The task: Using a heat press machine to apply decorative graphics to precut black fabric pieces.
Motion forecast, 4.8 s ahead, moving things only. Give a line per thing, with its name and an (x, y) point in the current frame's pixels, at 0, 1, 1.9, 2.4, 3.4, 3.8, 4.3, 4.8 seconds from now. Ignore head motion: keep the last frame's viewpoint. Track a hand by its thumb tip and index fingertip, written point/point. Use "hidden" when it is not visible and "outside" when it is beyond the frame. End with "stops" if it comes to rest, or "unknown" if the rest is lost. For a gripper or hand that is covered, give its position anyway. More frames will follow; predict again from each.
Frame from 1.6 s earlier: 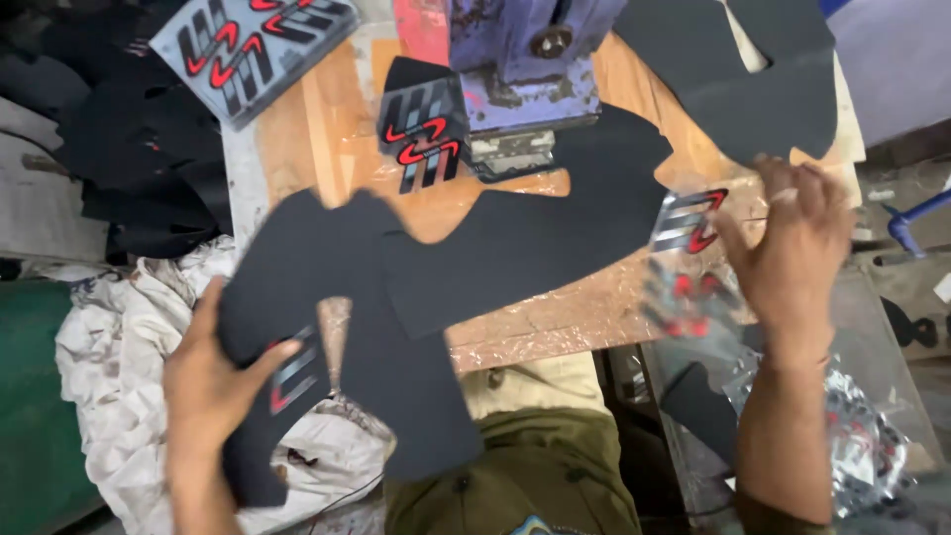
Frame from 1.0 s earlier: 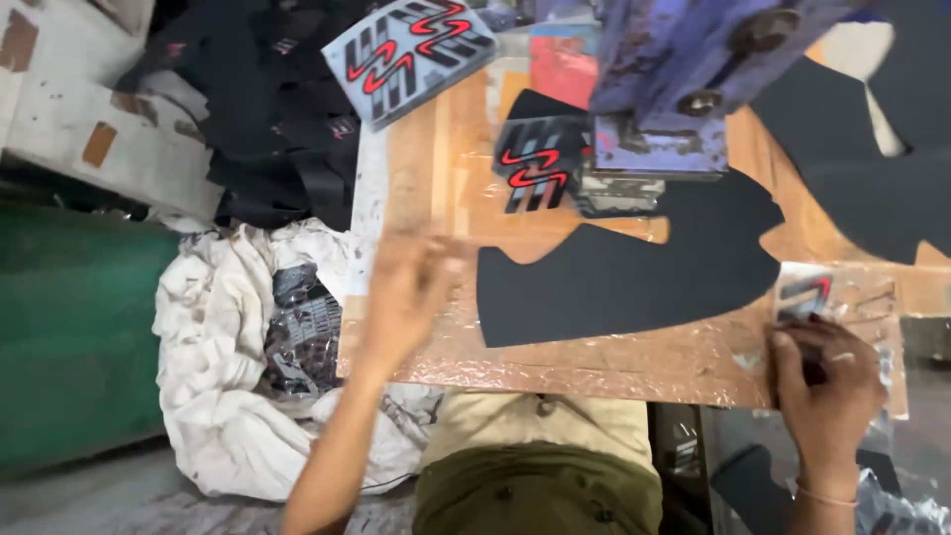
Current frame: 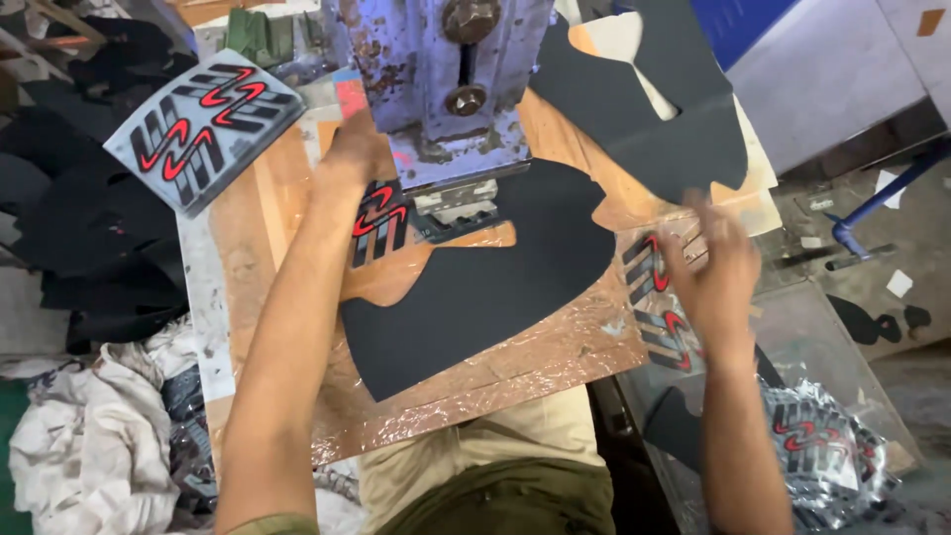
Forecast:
black fabric shoe upper: (498, 282) (314, 327) (271, 294) stops
black fabric shoe upper: (669, 126) hidden (489, 285) (461, 292) (481, 286) (485, 281) stops
clear transfer sheet with red and black logos: (666, 297) (666, 297) (666, 297) (666, 297) (709, 293) (705, 226) (486, 191) (487, 193)
clear transfer sheet with red and black logos: (386, 220) (246, 463) (239, 440) stops
left hand: (416, 141)/(411, 111) (198, 444)/(176, 487) (419, 317)/(378, 256) (395, 256)/(351, 205) (455, 283)/(420, 199) (456, 282)/(438, 229) (456, 282)/(431, 233) (452, 280)/(426, 225)

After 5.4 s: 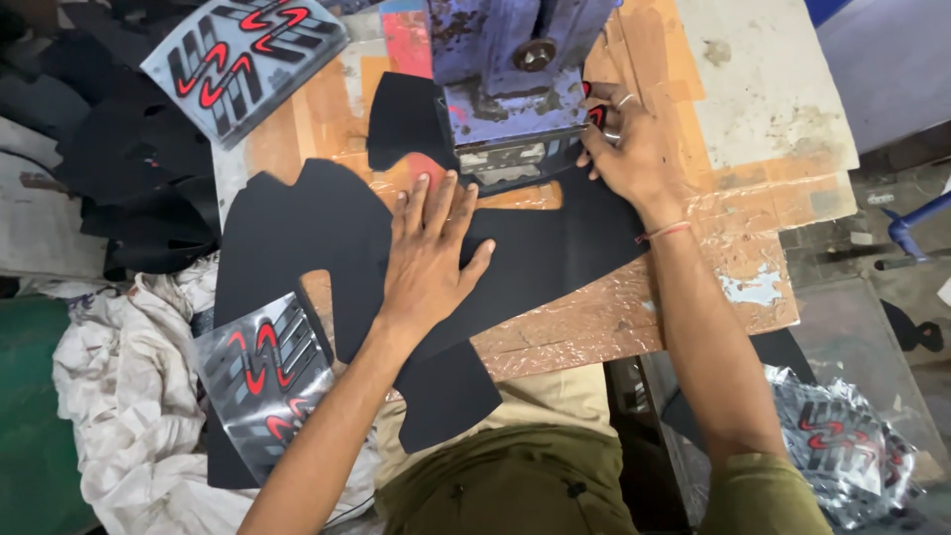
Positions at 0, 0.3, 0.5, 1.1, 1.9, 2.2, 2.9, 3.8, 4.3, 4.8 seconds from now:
black fabric shoe upper: (309, 238) (309, 238) (309, 238) (425, 262) (423, 264) (285, 298) hidden hidden hidden hidden
black fabric shoe upper: (535, 250) (535, 249) (529, 275) (529, 275) (529, 275) (529, 275) (529, 275) (531, 260) (453, 347) (443, 393)
clear transfer sheet with red and black logos: (535, 156) (535, 160) (542, 156) (544, 166) (544, 166) (544, 166) (544, 166) (544, 166) (387, 256) (377, 307)
clear transfer sheet with red and black logos: (267, 379) (267, 379) (267, 379) (327, 395) (627, 403) (667, 270) (730, 242) (747, 248) stops
left hand: (491, 246)/(471, 187) (490, 249)/(470, 188) (464, 269)/(430, 207) (307, 341)/(273, 306) (329, 329)/(306, 305) (181, 369)/(148, 330) (408, 300)/(388, 256) (442, 96)/(457, 54) (351, 260)/(328, 238) (337, 313)/(335, 294)
right hand: (586, 128)/(588, 93) (586, 128)/(588, 94) (595, 154)/(605, 114) (404, 322)/(383, 270) (663, 398)/(649, 387) (729, 236)/(734, 214) (723, 215)/(786, 161) (677, 259)/(686, 250) (572, 295)/(582, 261) (423, 280)/(421, 242)

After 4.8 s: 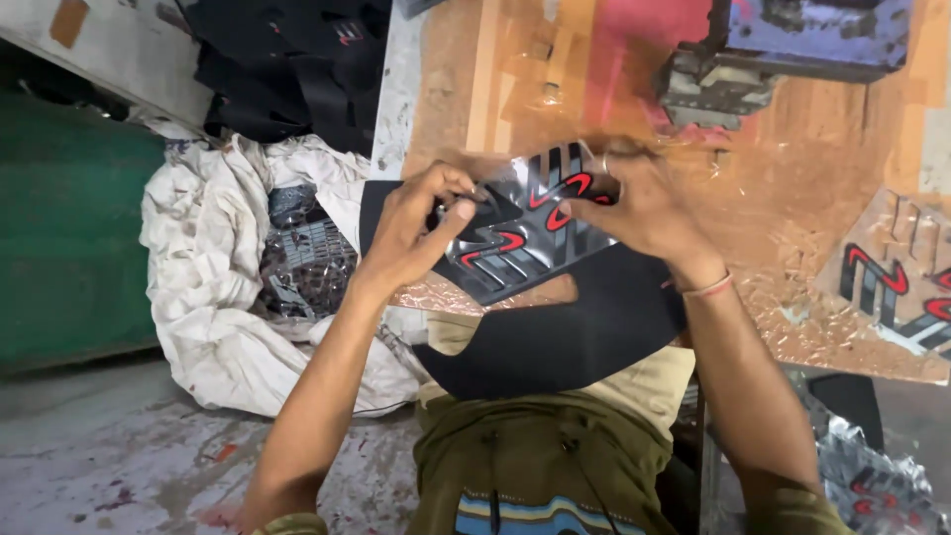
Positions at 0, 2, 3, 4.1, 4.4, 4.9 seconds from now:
black fabric shoe upper with label: (850, 409) (718, 432) outside outside (931, 392) (696, 267)
white paper label with brown tape: hidden outside outside outside outside (815, 261)
right hand: (567, 210)/(576, 170) (746, 485)/(731, 488) outside outside outside (716, 354)/(707, 355)

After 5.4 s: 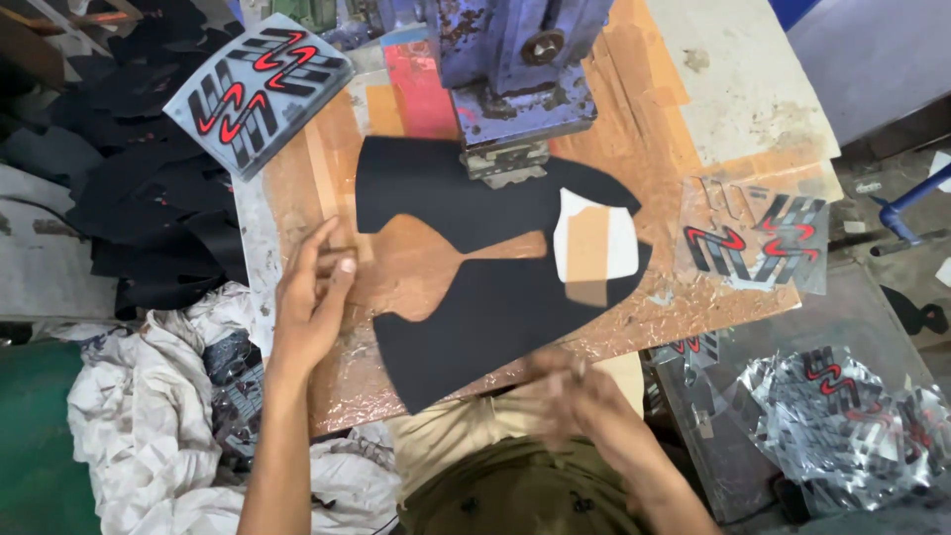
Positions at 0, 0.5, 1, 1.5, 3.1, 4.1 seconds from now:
black fabric shoe upper with label: (498, 282) (516, 271) (507, 246) (511, 263) (535, 244) (535, 244)
clear transfer sheet with red and black logos: (257, 92) (257, 92) (257, 92) (257, 92) (257, 92) (295, 60)
white paper label with brown tape: (594, 241) (639, 267) (618, 195) (625, 201) (630, 190) (630, 190)
left hand: (355, 263)/(338, 219) (454, 275)/(418, 210) (440, 239)/(396, 177) (432, 231)/(403, 182) (395, 350)/(375, 317) (298, 56)/(224, 6)
right hand: (568, 382)/(558, 368) (503, 309)/(510, 245) (505, 255)/(505, 191) (528, 293)/(535, 239) (910, 427)/(929, 428) (748, 286)/(759, 280)

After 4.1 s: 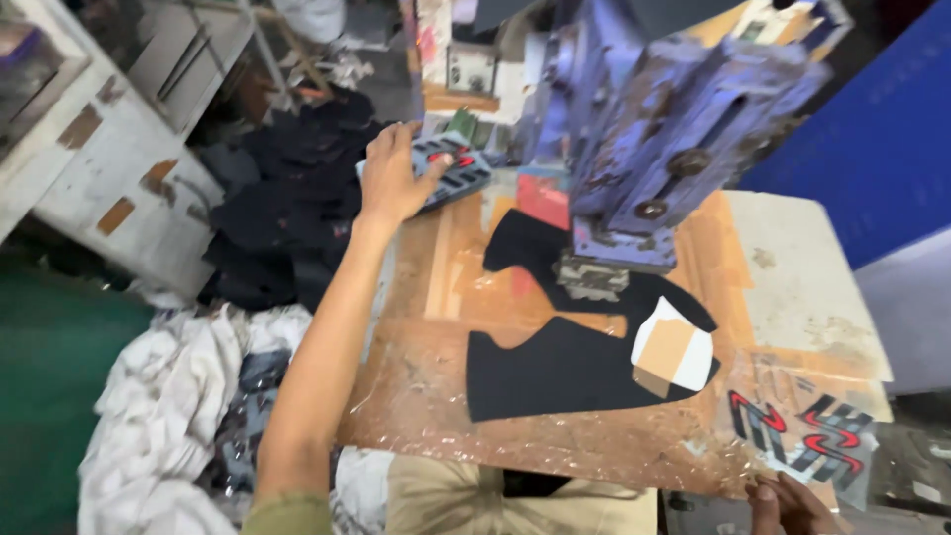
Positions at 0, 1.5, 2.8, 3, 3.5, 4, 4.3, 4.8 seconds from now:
black fabric shoe upper with label: (572, 364) (572, 364) (552, 334) (571, 350) (570, 370) (574, 357) stops
clear transfer sheet with red and black logos: (438, 166) (552, 443) (566, 404) (572, 422) (553, 314) (514, 263) stops
left hand: (448, 167)/(416, 125) (521, 512)/(554, 499) (553, 336)/(550, 280) (551, 345)/(551, 287) (544, 336)/(548, 292) (543, 334)/(535, 288) stops
right hand: (765, 486)/(778, 485) (626, 450)/(617, 417) (600, 348)/(602, 332) (634, 388)/(636, 377) (618, 305)/(615, 291) (609, 261)/(614, 247) stops

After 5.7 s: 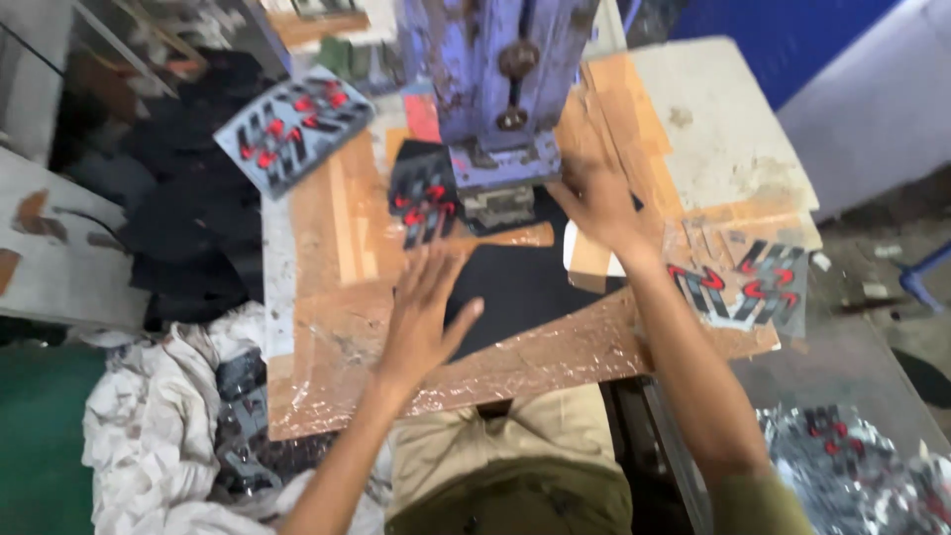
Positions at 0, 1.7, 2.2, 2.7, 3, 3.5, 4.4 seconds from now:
black fabric shoe upper with label: (520, 282) (520, 282) (520, 282) (520, 282) (520, 282) (520, 282) (482, 338)
clear transfer sheet with red and black logos: (431, 205) (431, 205) (431, 205) (431, 205) (431, 205) (441, 213) (388, 304)
white paper label with brown tape: (591, 253) (591, 253) (591, 253) (608, 307) (600, 304) (591, 302) (553, 282)
right hand: (551, 187)/(553, 177) (927, 287)/outside (703, 228)/(674, 251) (597, 314)/(588, 336) (606, 318)/(598, 340) (598, 313)/(594, 326) (585, 324)/(589, 321)

